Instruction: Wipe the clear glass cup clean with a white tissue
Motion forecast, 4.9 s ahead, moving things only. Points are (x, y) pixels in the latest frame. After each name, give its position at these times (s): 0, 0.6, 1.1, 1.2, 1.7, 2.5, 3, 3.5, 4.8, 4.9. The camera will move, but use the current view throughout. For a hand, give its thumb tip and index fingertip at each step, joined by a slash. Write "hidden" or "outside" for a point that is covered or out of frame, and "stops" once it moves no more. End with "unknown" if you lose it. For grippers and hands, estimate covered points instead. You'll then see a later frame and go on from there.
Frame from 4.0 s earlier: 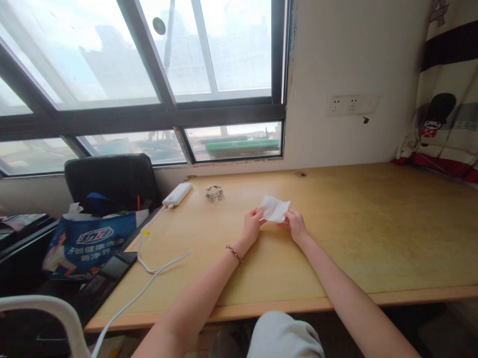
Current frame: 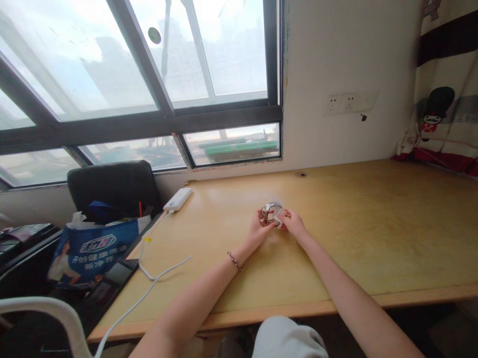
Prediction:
white tissue: (278, 216) (281, 218) (275, 222) (276, 225) (278, 230) stops
left hand: (277, 224)/(269, 212) (274, 220)/(274, 213) (273, 220)/(273, 210) (278, 228)/(275, 208) (278, 231)/(273, 206) (271, 218)/(279, 218) (269, 215)/(277, 214) (268, 216)/(277, 222) (277, 223)/(280, 215) (276, 222)/(279, 213)
right hand: (278, 214)/(279, 211) (284, 210)/(281, 219) (278, 218)/(272, 214) (277, 220)/(274, 216) (282, 214)/(281, 218) (282, 211)/(280, 222) (284, 214)/(284, 217) (281, 216)/(279, 216) (284, 213)/(281, 222) (281, 216)/(280, 224)

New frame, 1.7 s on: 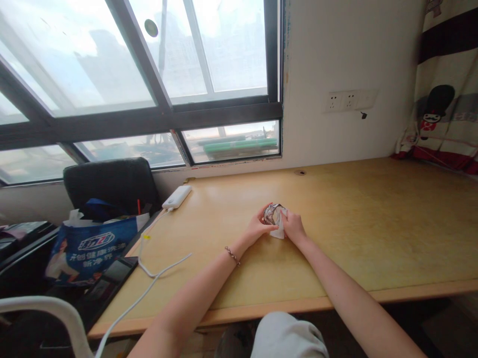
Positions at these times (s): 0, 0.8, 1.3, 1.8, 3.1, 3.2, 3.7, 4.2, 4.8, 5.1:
left hand: (278, 228)/(273, 204) (271, 215)/(279, 216) (269, 212)/(277, 212) (268, 213)/(277, 220) (277, 220)/(279, 213) (276, 220)/(278, 211) (266, 211)/(274, 211) (265, 210)/(274, 215) (263, 209)/(272, 218) (269, 213)/(274, 222)

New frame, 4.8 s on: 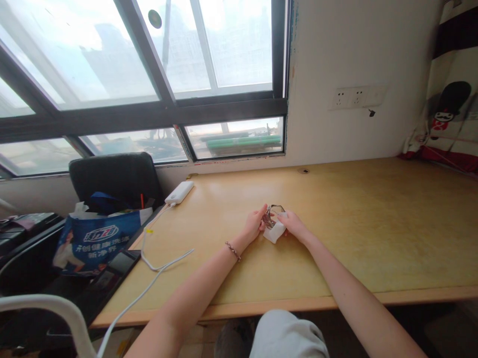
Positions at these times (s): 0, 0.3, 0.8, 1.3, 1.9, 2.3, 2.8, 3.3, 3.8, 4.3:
white tissue: (279, 228) (279, 228) (279, 226) (280, 223) (279, 229) (279, 228) (277, 236) (277, 209) (270, 214) (259, 206)
clear glass cup: (274, 216) (277, 215) (280, 212) (279, 211) (279, 212) (276, 213) (270, 222) (287, 204) (276, 208) (281, 211)
left hand: (266, 206)/(274, 216) (272, 211)/(276, 220) (274, 213)/(280, 217) (274, 212)/(281, 213) (271, 210)/(280, 214) (269, 210)/(279, 218) (261, 205)/(274, 224) (282, 222)/(282, 221) (272, 211)/(273, 218) (249, 203)/(252, 208)

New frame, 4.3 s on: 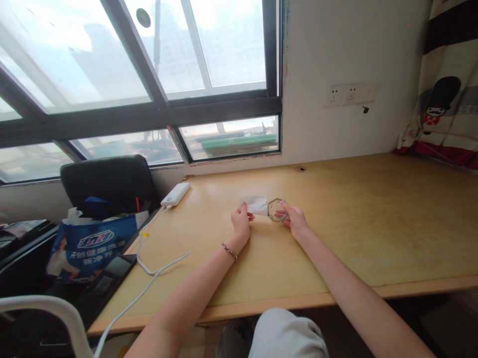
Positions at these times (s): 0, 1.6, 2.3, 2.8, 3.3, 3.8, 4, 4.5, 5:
white tissue: (255, 206) (271, 210) (271, 206) (271, 207) (271, 209) (271, 206) (262, 203) (253, 211) (247, 200)
left hand: (245, 203)/(249, 208) (279, 223)/(282, 227) (284, 227)/(278, 216) (279, 221)/(279, 226) (278, 227)/(285, 220) (279, 224)/(277, 219) (274, 220)/(276, 210) (276, 219)/(272, 210) (272, 217)/(267, 205)

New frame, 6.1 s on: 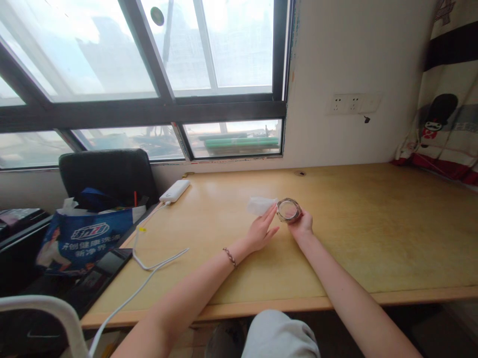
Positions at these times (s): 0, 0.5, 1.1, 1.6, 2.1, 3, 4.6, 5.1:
white tissue: (261, 206) (268, 209) (269, 208) (271, 211) (276, 216) (258, 207) stops
clear glass cup: (288, 210) (289, 212) (293, 210) (292, 211) (288, 212) (284, 214) (284, 214) (281, 217)
left hand: (277, 227)/(279, 208) (282, 235)/(286, 213) (286, 240)/(288, 216) (286, 242)/(289, 219) (286, 245)/(291, 223) (275, 224)/(277, 209) (280, 230)/(278, 212) (271, 222)/(275, 206)

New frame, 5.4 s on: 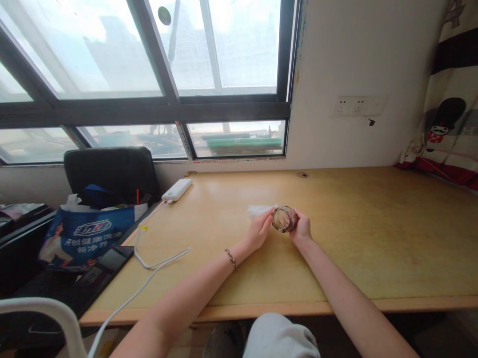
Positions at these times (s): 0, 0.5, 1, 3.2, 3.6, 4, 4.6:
white tissue: (259, 212) (264, 213) (274, 215) (263, 206) (277, 227) (265, 217) (270, 218)
clear glass cup: (283, 219) (293, 213) (297, 211) (283, 218) (279, 213) (273, 213) (272, 212)
left hand: (272, 218)/(278, 209) (284, 235)/(282, 212) (294, 251)/(295, 222) (275, 221)/(278, 208) (266, 210)/(279, 215) (265, 211)/(273, 212) (263, 209)/(270, 210)
right hand: (294, 208)/(293, 214) (302, 209)/(300, 207) (305, 210)/(305, 210) (293, 207)/(293, 217) (284, 210)/(282, 218) (265, 224)/(268, 224) (269, 221)/(270, 213)

